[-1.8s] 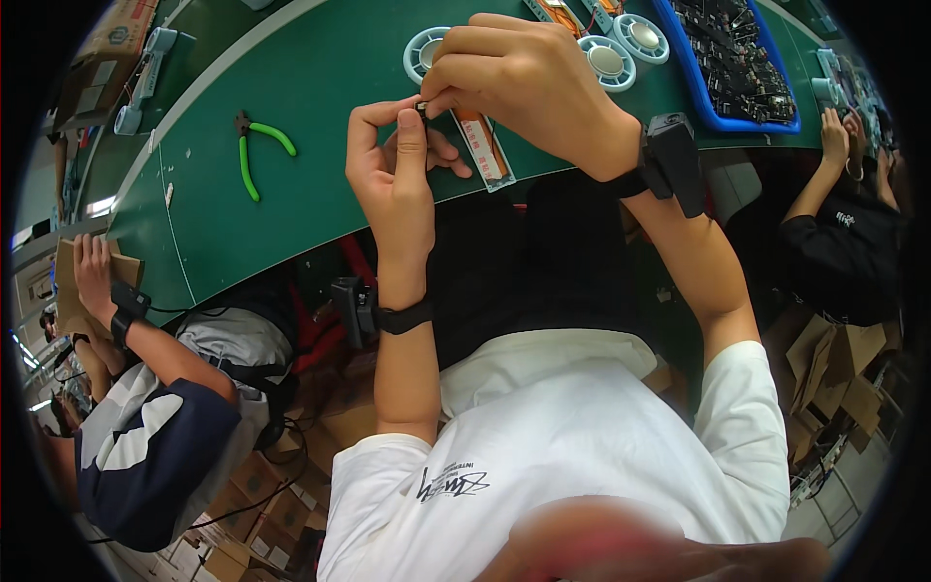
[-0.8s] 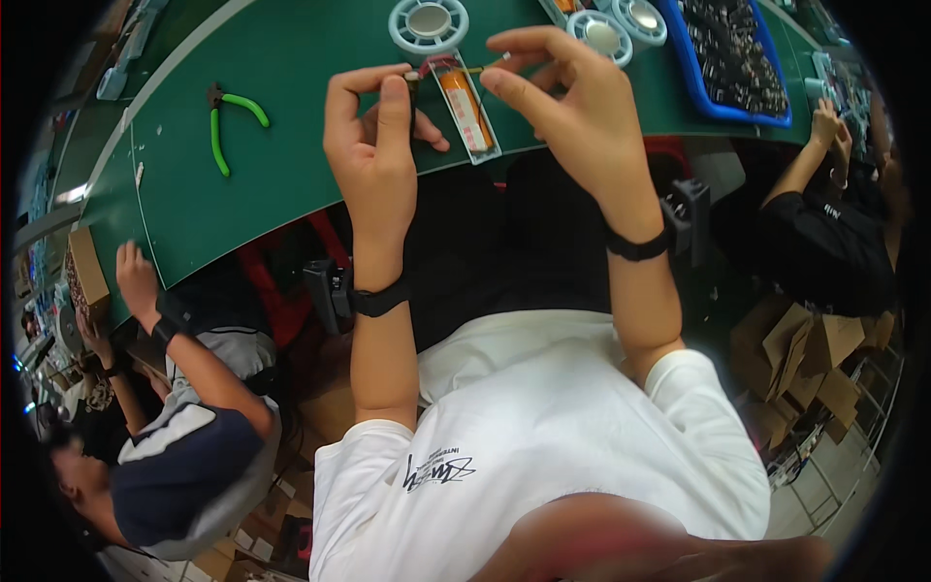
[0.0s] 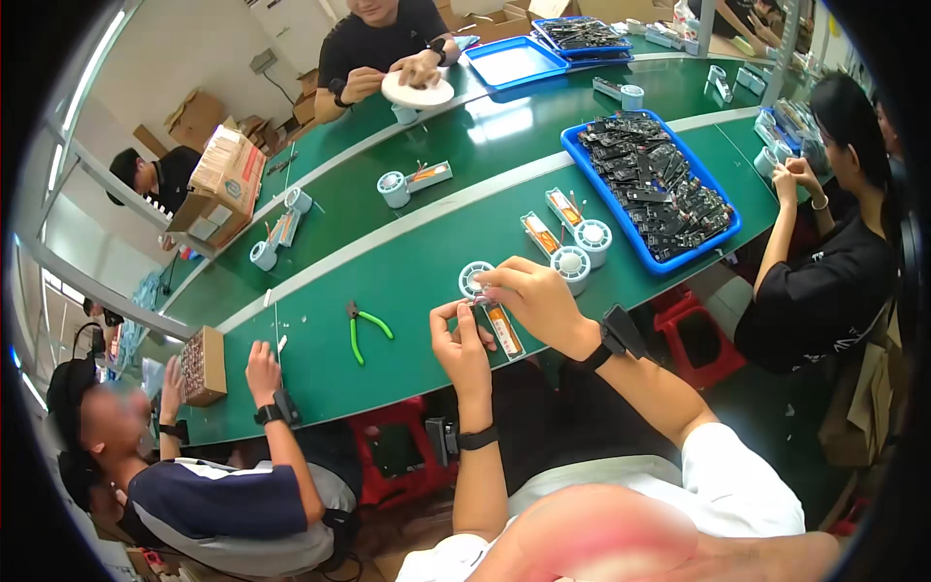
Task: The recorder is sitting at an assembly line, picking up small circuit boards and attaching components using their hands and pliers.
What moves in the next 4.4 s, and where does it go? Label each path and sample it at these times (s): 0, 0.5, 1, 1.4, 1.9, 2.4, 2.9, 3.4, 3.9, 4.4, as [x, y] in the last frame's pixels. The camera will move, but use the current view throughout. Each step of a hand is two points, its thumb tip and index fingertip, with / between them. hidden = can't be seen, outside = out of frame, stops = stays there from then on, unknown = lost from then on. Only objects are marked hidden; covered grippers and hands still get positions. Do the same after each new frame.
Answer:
narrow black circuit board: [470, 310] [468, 325] [493, 343] [487, 327] [480, 336] [481, 334] [482, 332] [483, 329] [484, 331] [475, 332]
left hand: [461, 303]/[466, 306] [462, 305]/[460, 304] [485, 337]/[480, 333] [483, 326]/[479, 321] [473, 333]/[473, 329] [471, 321]/[470, 317] [481, 325]/[473, 320] [480, 327]/[475, 324] [477, 330]/[472, 327] [470, 333]/[466, 330]
right hand: [492, 291]/[486, 278] [483, 322]/[483, 316] [506, 340]/[512, 331] [496, 327]/[499, 318] [488, 332]/[493, 322] [489, 319]/[488, 313] [492, 337]/[487, 321] [513, 325]/[509, 310] [493, 330]/[495, 324] [488, 323]/[492, 316]

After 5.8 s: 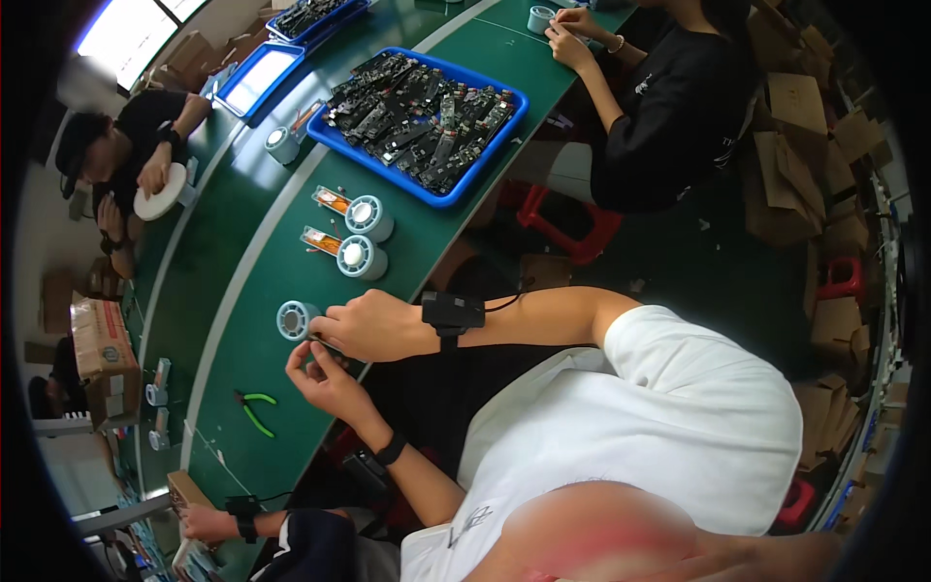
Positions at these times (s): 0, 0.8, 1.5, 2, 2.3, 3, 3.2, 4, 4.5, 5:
light blue handheld fan with open handle: [308, 330] [305, 328] [304, 320] [300, 324] [299, 327] [210, 207] [216, 212] hidden hidden hidden
light blue handheld fan with open handle: [346, 252] [346, 252] [346, 252] [346, 252] [346, 252] [346, 252] [339, 257] [330, 293] [338, 285] [338, 285]
narrow black circuit board: hidden hidden hidden hidden hidden hidden hidden [424, 118] [355, 341] [312, 344]
left hand: [316, 343]/[305, 344] [308, 329]/[286, 342] [309, 332]/[298, 339] [309, 334]/[296, 342] [312, 338]/[300, 340] [225, 222]/[216, 211] [226, 227]/[218, 218] [327, 293]/[309, 271] [373, 338]/[341, 316] [314, 333]/[308, 327]
right hand: [339, 343]/[331, 329] [338, 348]/[292, 298] [324, 335]/[297, 294] [328, 344]/[294, 292] [331, 344]/[292, 290] [361, 292]/[335, 240] [369, 293]/[338, 254] [420, 116]/[419, 106] [359, 334]/[332, 326] [327, 308]/[319, 305]

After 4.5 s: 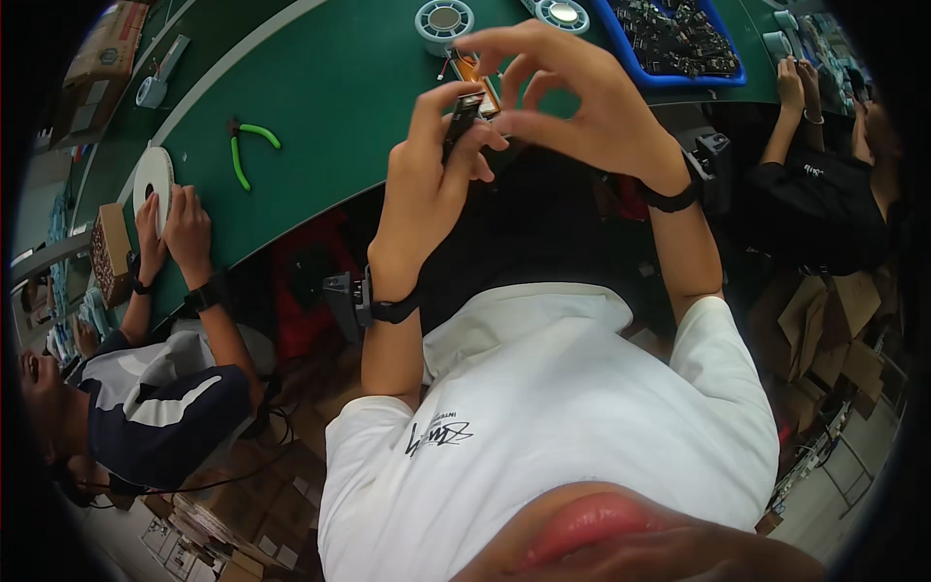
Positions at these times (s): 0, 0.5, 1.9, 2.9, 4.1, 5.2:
narrow black circuit board: [463, 119] [387, 93] [430, 78] [430, 74] hidden [402, 97]
left hand: [491, 131]/[467, 82] [403, 81]/[396, 73] [411, 56]/[439, 56] [429, 69]/[433, 59] [526, 30]/[501, 3] [641, 164]/[642, 175]
right hand: [494, 112]/[473, 79] [454, 62]/[447, 52] [450, 64]/[451, 50] [454, 56]/[460, 47] [827, 59]/[795, 47] unknown

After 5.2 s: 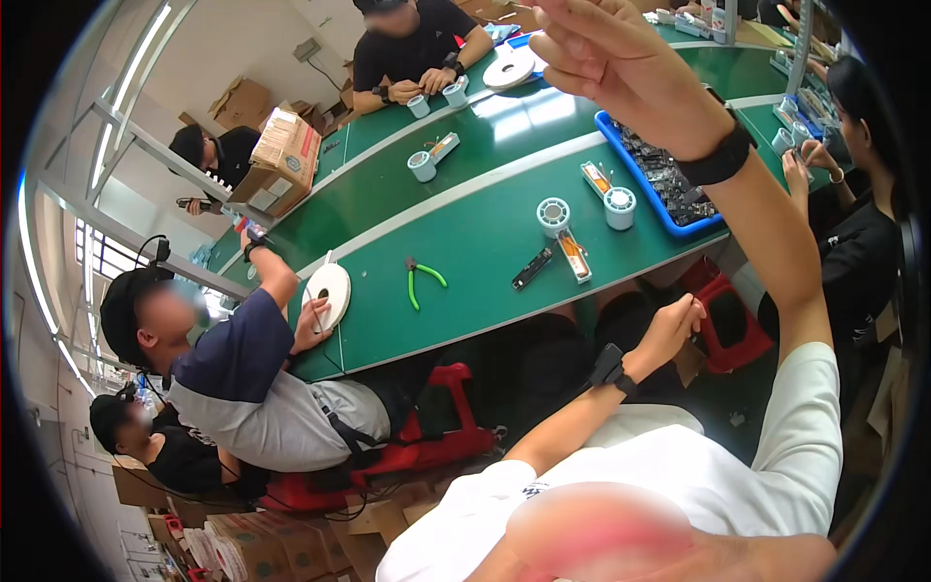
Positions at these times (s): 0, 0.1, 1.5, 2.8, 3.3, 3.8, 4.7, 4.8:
narrow black circuit board: [532, 268] [532, 268] [532, 268] [548, 241] [548, 242] [557, 250] [548, 236] [546, 236]
left hand: [695, 303]/[698, 312] [697, 317]/[696, 327] [573, 285]/[581, 281] [552, 241]/[542, 218] [539, 229]/[540, 222] [545, 238]/[545, 232] stops
right hand: outside/[520, 5] outside [642, 40]/[613, 38] [554, 219]/[549, 212] [563, 229]/[564, 220] [573, 244]/[572, 237] [573, 225]/[572, 221] [568, 227]/[567, 225]

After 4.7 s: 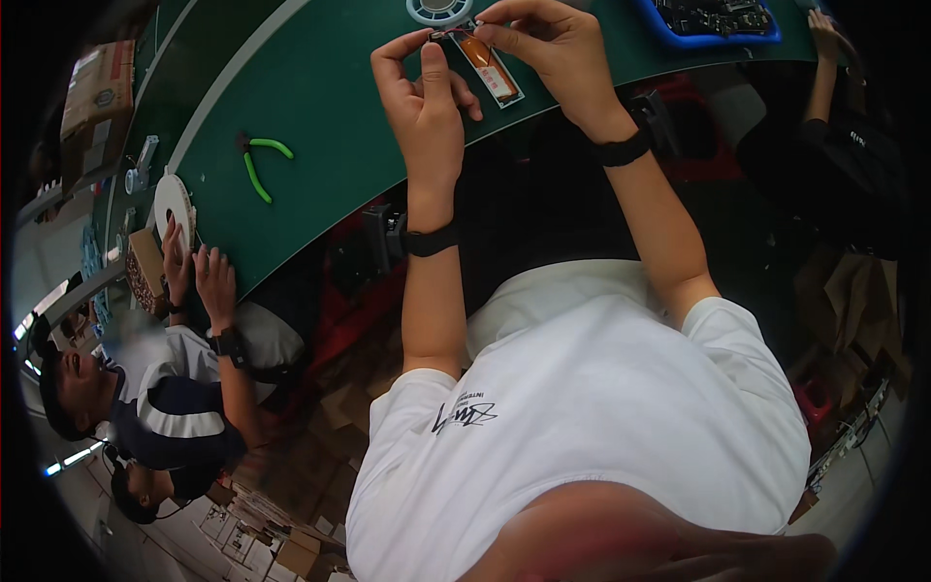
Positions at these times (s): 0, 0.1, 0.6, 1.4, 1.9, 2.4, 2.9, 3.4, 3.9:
narrow black circuit board: [439, 47] [436, 47] [436, 50] [440, 56] [427, 55] [426, 49] [431, 67] [414, 86] [412, 92]
left hand: [432, 44]/[430, 40] [425, 46]/[424, 40] [428, 52]/[427, 42] [434, 61]/[430, 49] [423, 55]/[419, 47] [418, 48]/[413, 42] [423, 64]/[423, 57] [398, 64]/[406, 56] [389, 71]/[394, 65]
right hand: [485, 27]/[483, 20] [474, 30]/[473, 26] [466, 7]/outside [460, 38]/[460, 24] [470, 31]/[455, 15] [464, 16]/[451, 10] [452, 31]/[440, 19] [439, 25]/[429, 18] [436, 38]/[436, 33]

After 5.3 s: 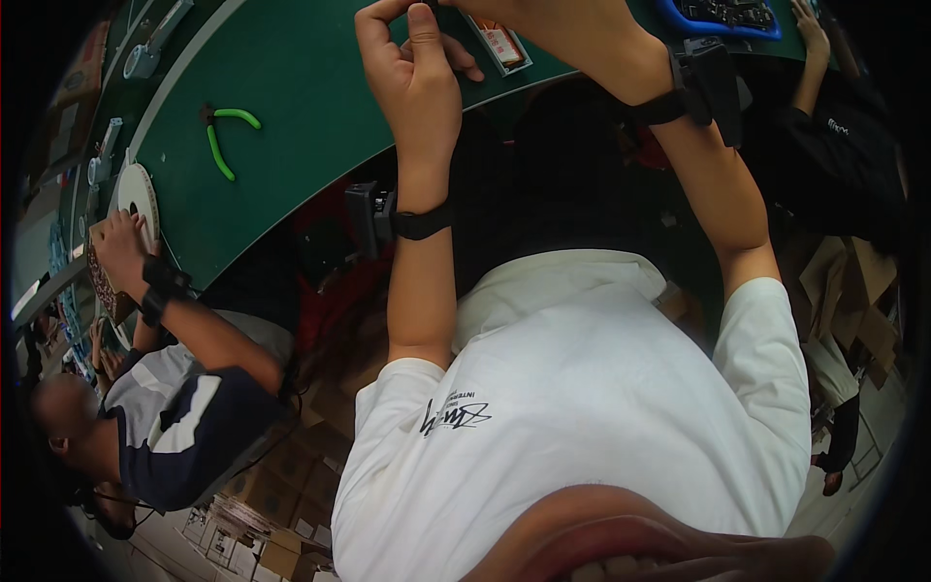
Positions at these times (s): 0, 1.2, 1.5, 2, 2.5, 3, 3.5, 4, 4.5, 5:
narrow black circuit board: [433, 17] outside outside [445, 6] [441, 13] [441, 9] [436, 9] [429, 51] stops
light blue handheld fan with circuit board fitted: hidden hidden hidden outside outside outside outside outside [259, 12] [259, 12]
green-handled pliers: [221, 131] [221, 131] [221, 131] [221, 131] [221, 131] [221, 131] [221, 131] [221, 131] [226, 112] [297, 142]
left hand: outside outside outside outside [428, 3]/outside [425, 2]/outside [422, 5]/outside [442, 24]/[398, 1] [228, 136]/[211, 141] [288, 187]/[277, 184]
right hand: outside outside [520, 19]/outside outside outside outside outside outside outside [309, 173]/[309, 120]

